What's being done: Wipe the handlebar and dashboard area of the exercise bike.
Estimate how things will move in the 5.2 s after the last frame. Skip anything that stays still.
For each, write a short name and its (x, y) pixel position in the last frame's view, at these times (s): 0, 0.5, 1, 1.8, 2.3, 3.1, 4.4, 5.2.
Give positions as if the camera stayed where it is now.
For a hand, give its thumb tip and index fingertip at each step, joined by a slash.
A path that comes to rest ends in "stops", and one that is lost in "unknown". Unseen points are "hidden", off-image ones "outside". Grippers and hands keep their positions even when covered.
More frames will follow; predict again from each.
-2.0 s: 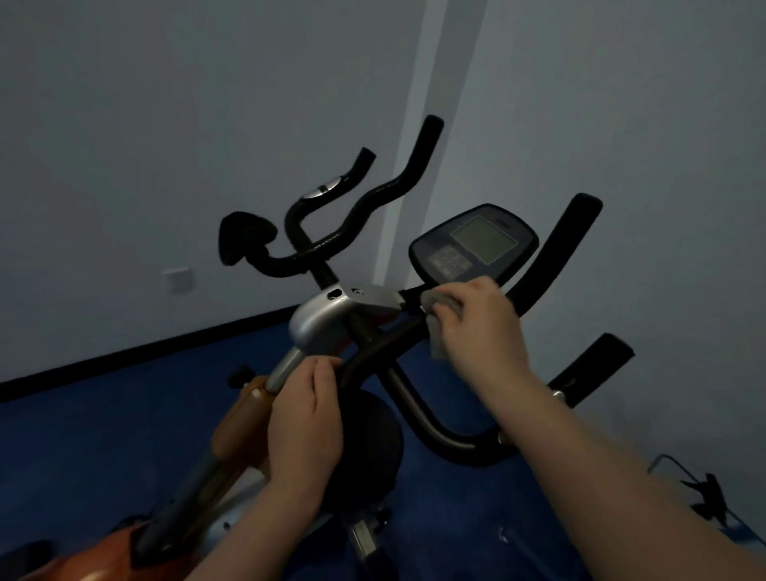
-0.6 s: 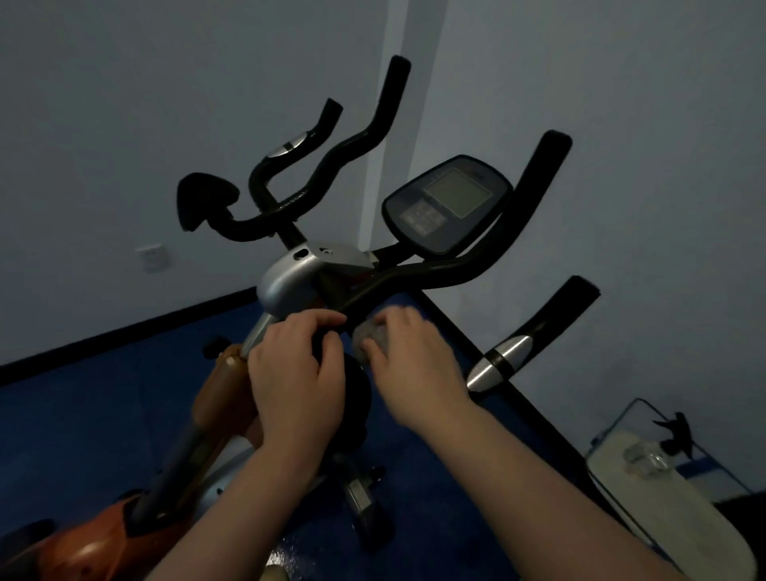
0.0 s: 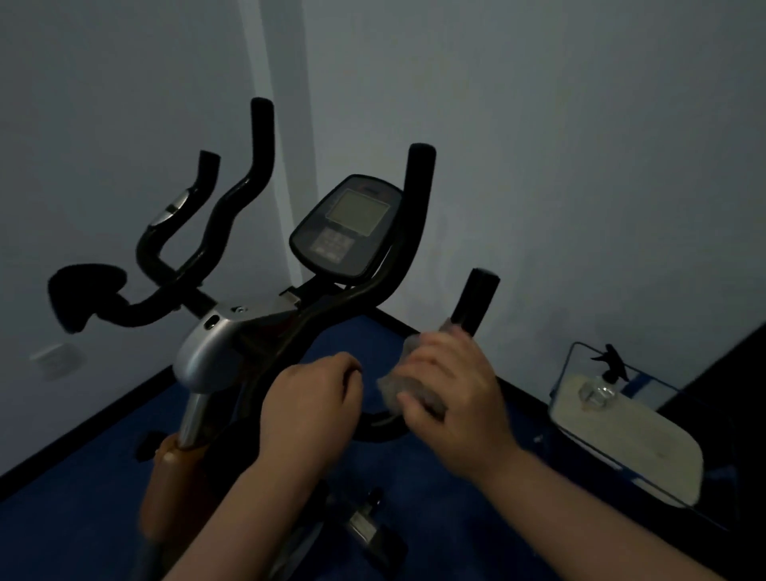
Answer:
grey cleaning cloth: (405, 383) (400, 403) (448, 314) (357, 417) (312, 390) (310, 387) (467, 278) (471, 300)
left hand: (354, 368)/(361, 367) (358, 367)/(366, 370) (357, 367)/(363, 370) (293, 392)/(316, 376) (244, 402)/(249, 399) (242, 402)/(249, 405) (294, 409)/(308, 396) (292, 410)/(306, 397)
right hand: (402, 381)/(403, 375) (388, 398)/(392, 382) (440, 304)/(448, 287) (365, 424)/(360, 409) (330, 397)/(325, 387) (314, 382)/(326, 384) (471, 285)/(485, 254) (486, 312)/(496, 289)

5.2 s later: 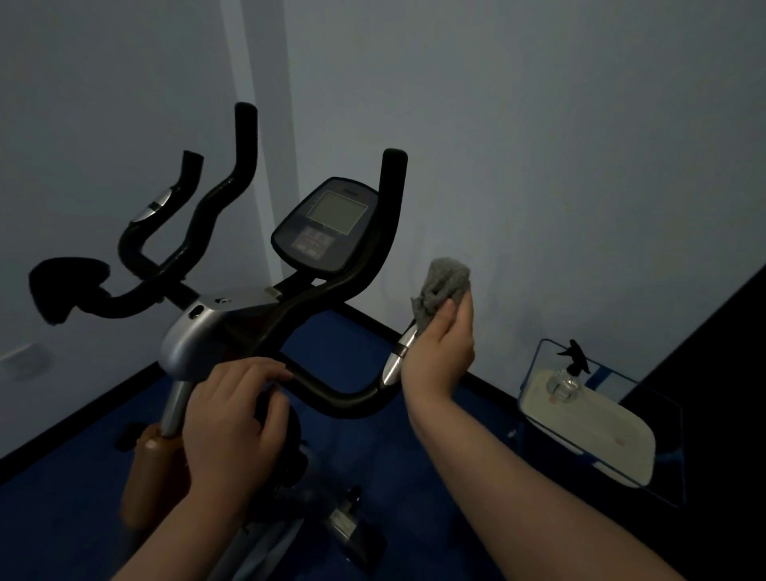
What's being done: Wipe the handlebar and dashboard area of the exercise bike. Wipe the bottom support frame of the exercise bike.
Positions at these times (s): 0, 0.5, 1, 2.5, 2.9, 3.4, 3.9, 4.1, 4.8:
grey cleaning cloth: (439, 290) (434, 295) (321, 391) outside outside hidden hidden hidden hidden
left hand: (274, 388)/(288, 377) (271, 387)/(284, 379) (233, 387)/(249, 373) outside unknown
right hand: (452, 300)/(462, 280) (445, 311)/(461, 287) (333, 400)/(325, 375) outside outside unknown

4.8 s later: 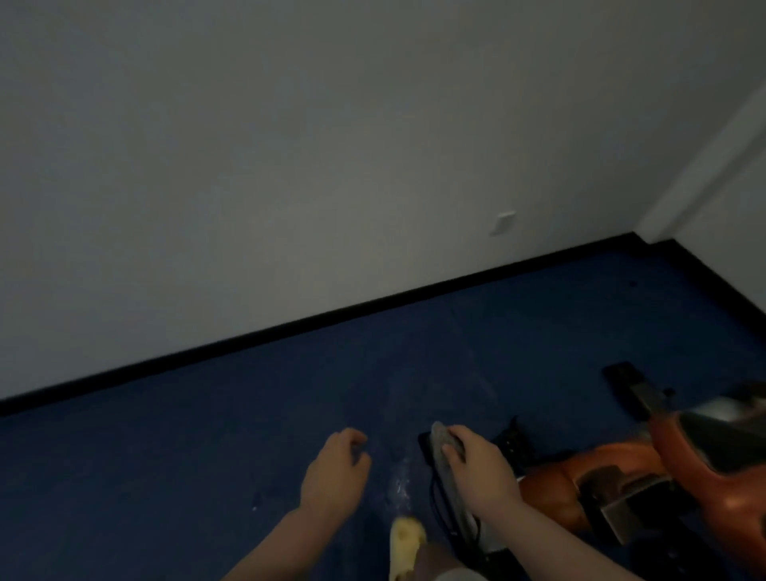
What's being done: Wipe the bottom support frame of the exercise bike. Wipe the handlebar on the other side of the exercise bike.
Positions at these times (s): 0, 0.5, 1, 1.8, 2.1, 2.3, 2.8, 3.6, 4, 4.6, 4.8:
grey cleaning cloth: (444, 446) (503, 320) (547, 251) outside outside outside outside outside outside outside outside
left hand: (362, 449)/(364, 436) (443, 293)/(445, 289) (491, 222)/(496, 222) (724, 202)/(739, 202) outside outside outside outside outside outside outside
right hand: (445, 442)/(441, 435) (507, 315)/(504, 314) (549, 249)/(547, 249) outside outside outside outside outside outside outside outside

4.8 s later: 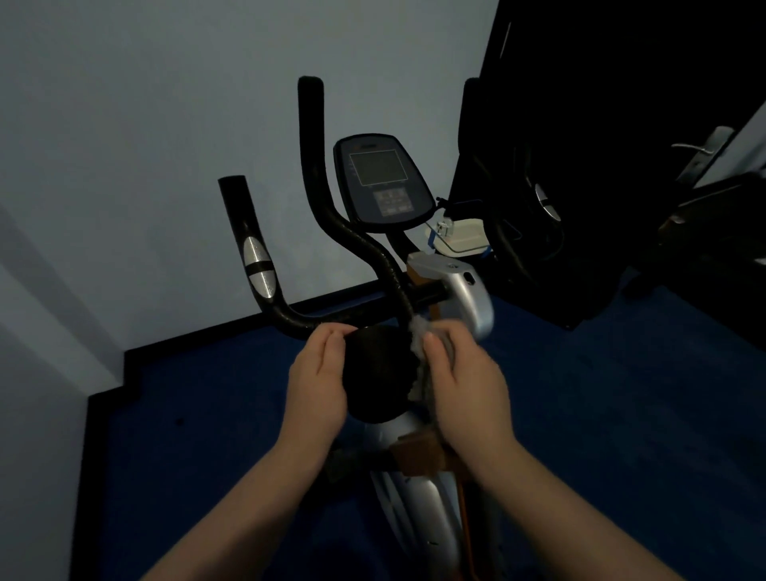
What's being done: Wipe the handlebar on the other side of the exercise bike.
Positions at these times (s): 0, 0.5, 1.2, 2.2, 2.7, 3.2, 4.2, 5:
grey cleaning cloth: (423, 352) (445, 325) (402, 293) (388, 260) (385, 263) (357, 234) (312, 95) (318, 100)
left hand: (337, 329)/(365, 335) (344, 334)/(354, 313) (379, 326)/(379, 298) (370, 308)/(375, 278) (278, 193)/(274, 176) (271, 193)/(274, 180) (271, 201)/(277, 184) (276, 209)/(278, 190)
right hand: (426, 332)/(416, 337) (438, 324)/(439, 312) (395, 300)/(397, 289) (378, 264)/(384, 259) (375, 267)/(372, 257) (346, 240)/(349, 233) (303, 87)/(307, 70) (318, 74)/(316, 58)

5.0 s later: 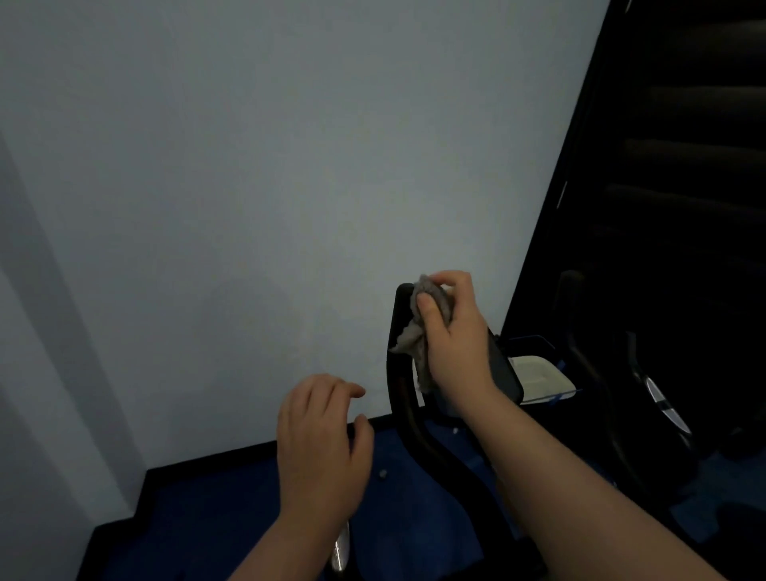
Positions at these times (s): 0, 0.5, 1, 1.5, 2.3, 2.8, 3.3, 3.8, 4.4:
grey cleaning cloth: (423, 319) (418, 327) (387, 320) (393, 388) (503, 499) outside outside (517, 519) (549, 496)
left hand: (356, 421)/(362, 401) (356, 420)/(362, 402) (355, 420)/(360, 400) (354, 419)/(357, 399) (356, 419)/(358, 399) (468, 508)/(495, 489) outside/(515, 519) outside/(491, 495) outside/(430, 557)
right hand: (424, 291)/(426, 283) (422, 295)/(429, 296) (383, 317)/(383, 308) (374, 392)/(377, 382) (473, 492)/(466, 481) outside outside (524, 519)/(515, 506) (540, 497)/(529, 467)

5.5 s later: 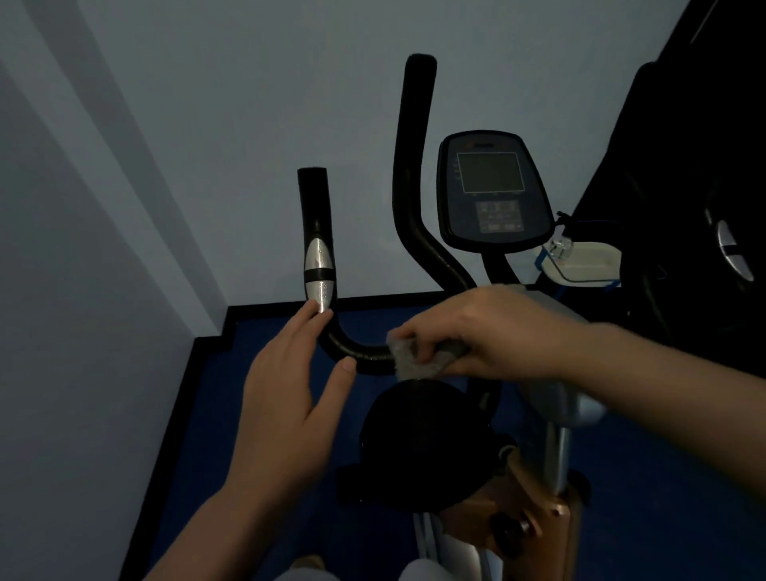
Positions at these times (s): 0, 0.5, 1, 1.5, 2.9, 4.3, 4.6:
grey cleaning cloth: (418, 357) (412, 356) (402, 357) (346, 353) (330, 173) (351, 335) (360, 328)
left hand: (349, 358)/(332, 302) (348, 357)/(331, 299) (321, 335)/(320, 294) (259, 281)/(279, 258) (249, 163)/(280, 144) (338, 261)/(346, 282) (342, 261)/(344, 285)
right hand: (429, 378)/(412, 359) (416, 379)/(404, 345) (404, 380)/(402, 338) (329, 368)/(358, 332) (330, 153)/(343, 175) (383, 309)/(382, 298) (372, 317)/(431, 307)

